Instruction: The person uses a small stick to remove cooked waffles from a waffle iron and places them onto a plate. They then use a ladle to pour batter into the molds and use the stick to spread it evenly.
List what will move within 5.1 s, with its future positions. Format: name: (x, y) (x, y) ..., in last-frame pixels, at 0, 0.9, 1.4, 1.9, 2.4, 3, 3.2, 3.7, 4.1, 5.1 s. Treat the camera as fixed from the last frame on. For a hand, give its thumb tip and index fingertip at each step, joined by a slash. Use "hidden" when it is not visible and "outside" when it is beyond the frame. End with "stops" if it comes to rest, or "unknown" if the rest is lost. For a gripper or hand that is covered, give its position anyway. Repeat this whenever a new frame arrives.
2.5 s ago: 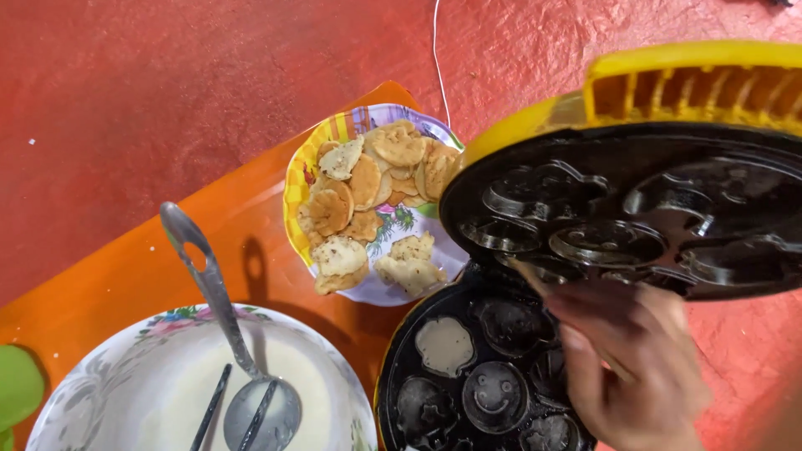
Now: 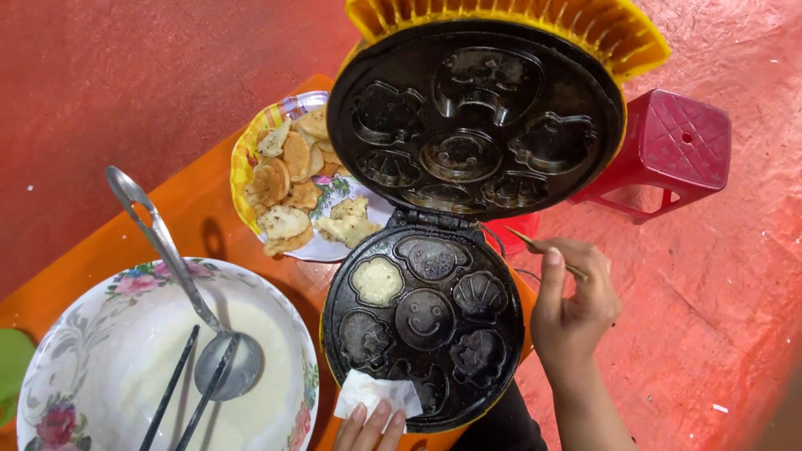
small green bamboo stick: (546, 252) (515, 254) (513, 255) (505, 256) stops
right hand: (555, 251)/(535, 252) (506, 248)/(502, 245) (497, 249)/(494, 246) (494, 250)/(489, 250) (496, 252)/(493, 254) (498, 250)/(503, 251) (497, 252)/(501, 252) (496, 252)/(498, 256) (493, 252)/(493, 255) (504, 251)/(507, 259)

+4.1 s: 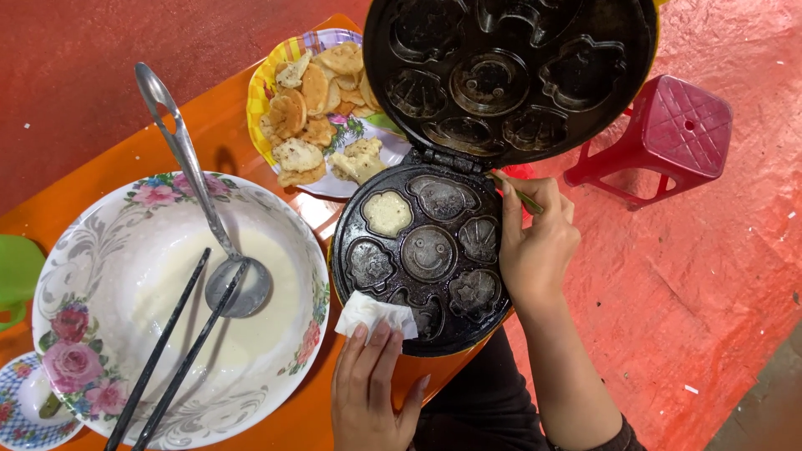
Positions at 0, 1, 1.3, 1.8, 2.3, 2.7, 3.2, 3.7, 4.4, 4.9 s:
small green bamboo stick: (519, 194) (521, 192) (518, 191) (551, 198) (520, 184) (442, 154) (366, 124) (381, 116) (401, 106) (386, 160)
pale crumbly waffle piece: (358, 160) (358, 160) (358, 160) (358, 160) (358, 160) (345, 172) (350, 167) (330, 138) (325, 86) (319, 121)
left hand: (425, 372)/(396, 336) (423, 373)/(396, 337) (423, 375)/(394, 339) (424, 376)/(400, 336) (424, 413)/(409, 372) outside/(333, 408) (236, 449)/(237, 408) (266, 172)/(267, 139) (322, 120)/(321, 94) (320, 103)/(330, 106)
right hand: (508, 186)/(507, 190) (520, 185)/(521, 193) (515, 183)/(521, 192) (547, 190)/(554, 194) (506, 175)/(511, 182) (371, 177)/(351, 166) (348, 158)/(349, 154) (360, 107)/(363, 111) (376, 95)/(388, 95) (352, 149)/(365, 147)

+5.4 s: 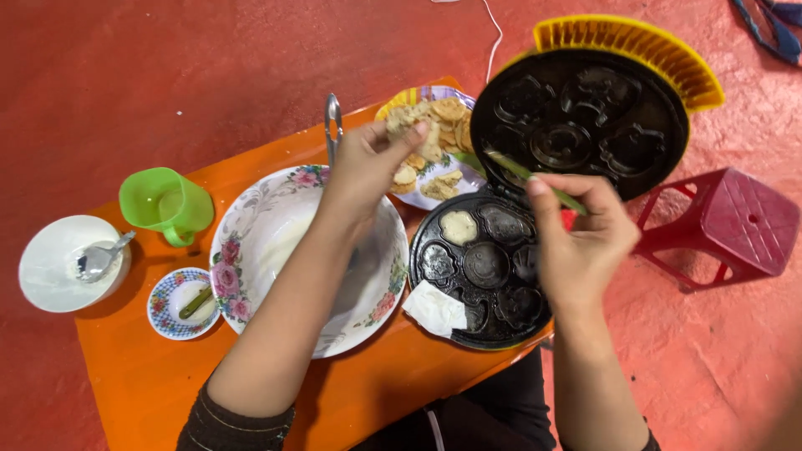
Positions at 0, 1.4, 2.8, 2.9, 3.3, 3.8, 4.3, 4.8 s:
small green bamboo stick: (538, 182) (625, 239) (586, 226) (583, 228) (584, 228) (589, 228) (592, 225) (597, 226)
pale crumbly waffle piece: (416, 125) (438, 177) stops
left hand: (433, 123)/(422, 132) (490, 382)/(467, 393) (437, 334)/(431, 358) (437, 334)/(431, 356) (436, 334)/(432, 356) (435, 334)/(433, 357) (436, 334)/(429, 358) (431, 334)/(436, 358)
right hand: (538, 177)/(548, 174) (624, 238)/(631, 236) (577, 225)/(587, 224) (575, 226)/(585, 227) (579, 227)/(592, 229) (584, 226)/(597, 229) (590, 222)/(599, 225) (598, 225)/(609, 228)

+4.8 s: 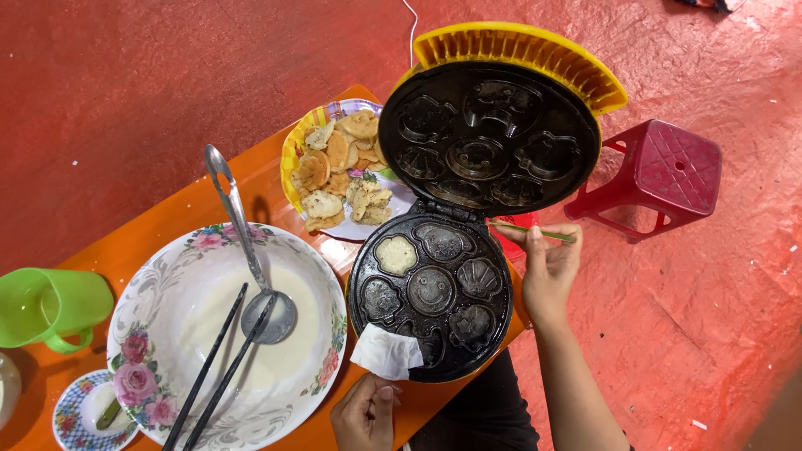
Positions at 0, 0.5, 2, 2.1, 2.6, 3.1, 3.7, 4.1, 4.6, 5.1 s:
small green bamboo stick: (533, 231) (572, 261) (429, 212) (424, 210) (397, 241) (437, 247) (575, 260) (583, 255) (595, 252) (593, 267)
pale crumbly waffle piece: (368, 199) (368, 199) (366, 175) (363, 174) (357, 181) (318, 153) (361, 195) (366, 194) (372, 206) (367, 206)
left hand: (384, 382)/(398, 401) (366, 382)/(354, 398) (342, 206)/(341, 189) (341, 207)/(342, 192) (344, 209)/(350, 197) (321, 177)/(320, 180) (307, 188)/(323, 189) (320, 185)/(330, 179) (356, 210)/(377, 209) (376, 369)/(370, 383)
right hand: (533, 229)/(544, 231) (572, 256)/(588, 256) (423, 206)/(447, 202) (421, 208)/(442, 205) (390, 234)/(404, 238) (440, 243)/(451, 249) (576, 257)/(590, 266) (584, 251)/(599, 260) (598, 247)/(610, 256) (590, 259)/(602, 268)

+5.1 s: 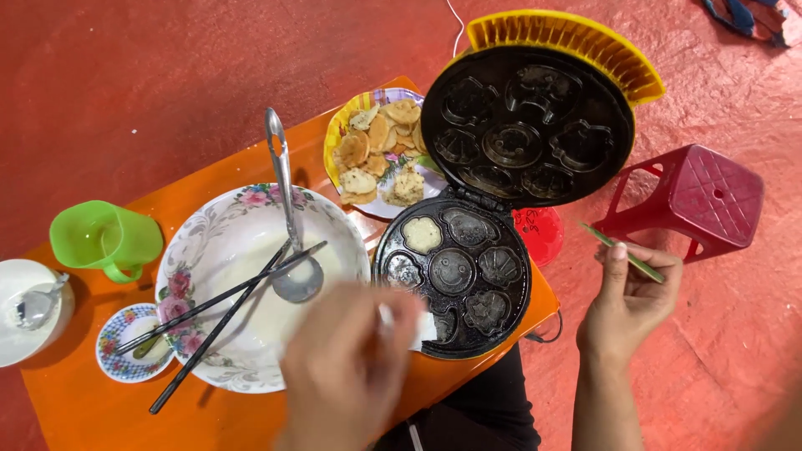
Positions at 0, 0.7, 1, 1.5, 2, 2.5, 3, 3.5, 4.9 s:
small green bamboo stick: (622, 253) (549, 256) (493, 224) (506, 231) (537, 257) (527, 266) (493, 238) (489, 240) (490, 232)
left hand: (414, 295)/(405, 311) (402, 343)/(406, 360) (406, 343)/(414, 350) (411, 343)/(415, 348) (405, 343)/(411, 358) (406, 349)/(405, 374) (407, 348)/(415, 357) stops
right hand: (619, 245)/(630, 255) (562, 256)/(560, 260) (505, 226)/(501, 223) (516, 226)/(515, 228) (554, 259)/(547, 258) (541, 263)/(531, 260) (489, 235)/(488, 234) (493, 235)/(490, 235) (491, 224)/(489, 228)

